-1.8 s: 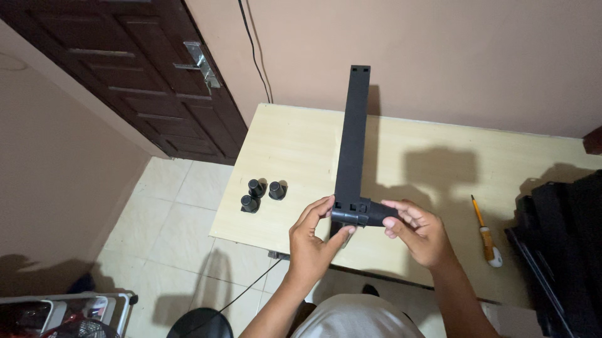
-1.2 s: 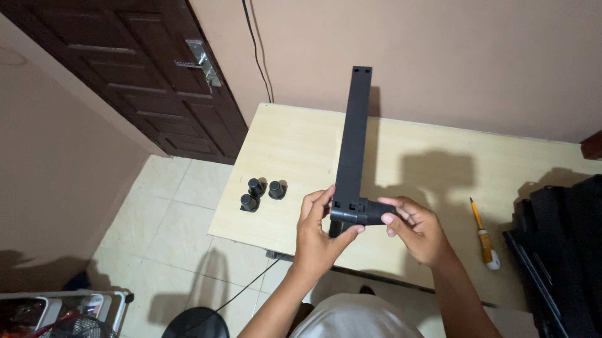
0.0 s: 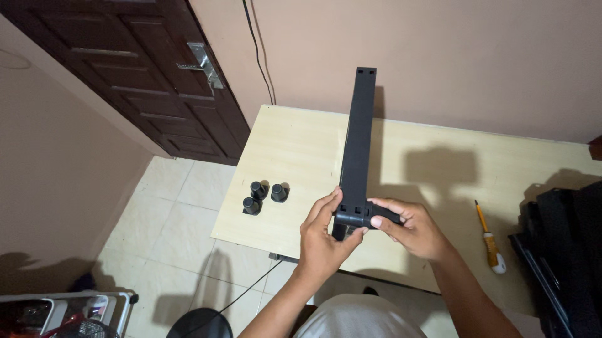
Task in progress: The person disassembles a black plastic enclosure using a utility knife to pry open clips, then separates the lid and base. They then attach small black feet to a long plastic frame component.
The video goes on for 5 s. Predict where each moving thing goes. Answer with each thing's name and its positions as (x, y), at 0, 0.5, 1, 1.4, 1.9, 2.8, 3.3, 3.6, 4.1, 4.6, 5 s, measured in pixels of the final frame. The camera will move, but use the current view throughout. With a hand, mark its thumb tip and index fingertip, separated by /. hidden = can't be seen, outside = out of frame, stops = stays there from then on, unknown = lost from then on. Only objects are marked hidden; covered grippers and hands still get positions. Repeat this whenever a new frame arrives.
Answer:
left hand: (363, 229)/(341, 190) (361, 228)/(340, 189) (370, 231)/(356, 189) (372, 231)/(363, 189) (369, 232)/(361, 190) (367, 231)/(358, 189) (367, 230)/(357, 189) (366, 230)/(355, 190) (365, 232)/(354, 190) (370, 228)/(359, 189) (372, 227)/(362, 189)
right hand: (375, 222)/(367, 205) (374, 221)/(367, 202) (374, 232)/(378, 215) (373, 228)/(381, 217) (382, 229)/(381, 221) (385, 229)/(382, 217) (381, 227)/(382, 217) (382, 231)/(377, 220) (370, 225)/(376, 212) (372, 220)/(374, 212) (377, 223)/(378, 214)

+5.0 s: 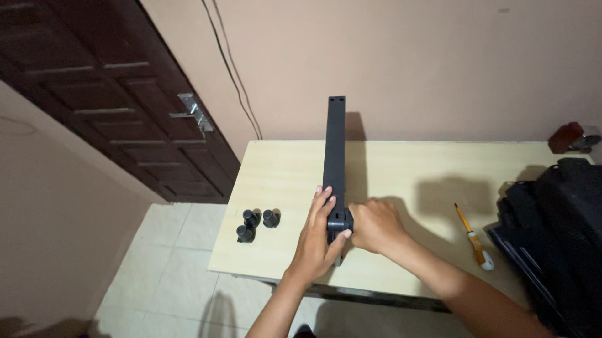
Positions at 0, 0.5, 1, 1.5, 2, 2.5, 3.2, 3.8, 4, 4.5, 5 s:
black tapered plastic foot: (350, 220) (353, 220) (352, 221) (351, 220) (353, 220) (353, 222) (351, 223) (353, 222) stops
left hand: (347, 232)/(333, 198) (347, 231)/(335, 199) (346, 231)/(333, 198) (347, 232)/(335, 200) (348, 232)/(336, 200) (348, 232)/(337, 201) (346, 232)/(336, 201) (346, 232)/(336, 202) (349, 231)/(336, 200) (349, 233)/(337, 203) (344, 243)/(318, 204)
right hand: (356, 230)/(356, 222) (359, 230)/(358, 219) (359, 230)/(357, 219) (359, 230)/(359, 224) (362, 231)/(362, 224) (363, 232)/(362, 225) (358, 232)/(359, 223) (357, 234)/(358, 223) (353, 239)/(354, 215) (363, 209)/(360, 217) (368, 212)/(356, 214)

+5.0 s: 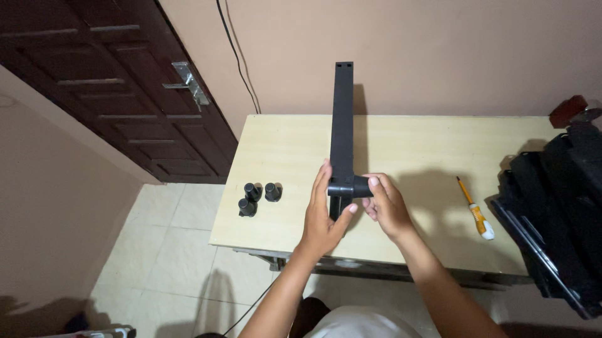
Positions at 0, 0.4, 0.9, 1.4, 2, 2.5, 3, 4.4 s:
black rectangular plastic frame: (341, 140) (341, 141) (347, 141) (345, 144) (347, 147) (354, 161) (360, 162) (357, 139)
black tapered plastic foot: (363, 187) (366, 183) (370, 185) (366, 186) (372, 190) (388, 173) (406, 94) (381, 67)
left hand: (352, 205)/(327, 167) (316, 207)/(312, 207) (336, 196)/(323, 174) (345, 181)/(337, 171) (347, 155)/(345, 153) (352, 240)/(336, 210) (352, 248)/(341, 227) (359, 193)/(350, 163)
right hand: (373, 177)/(361, 181) (385, 180)/(367, 183) (382, 179)/(370, 178) (371, 178)/(365, 182) (375, 182)/(368, 187) (401, 160)/(384, 175) (419, 77)/(404, 95) (363, 148)/(362, 137)

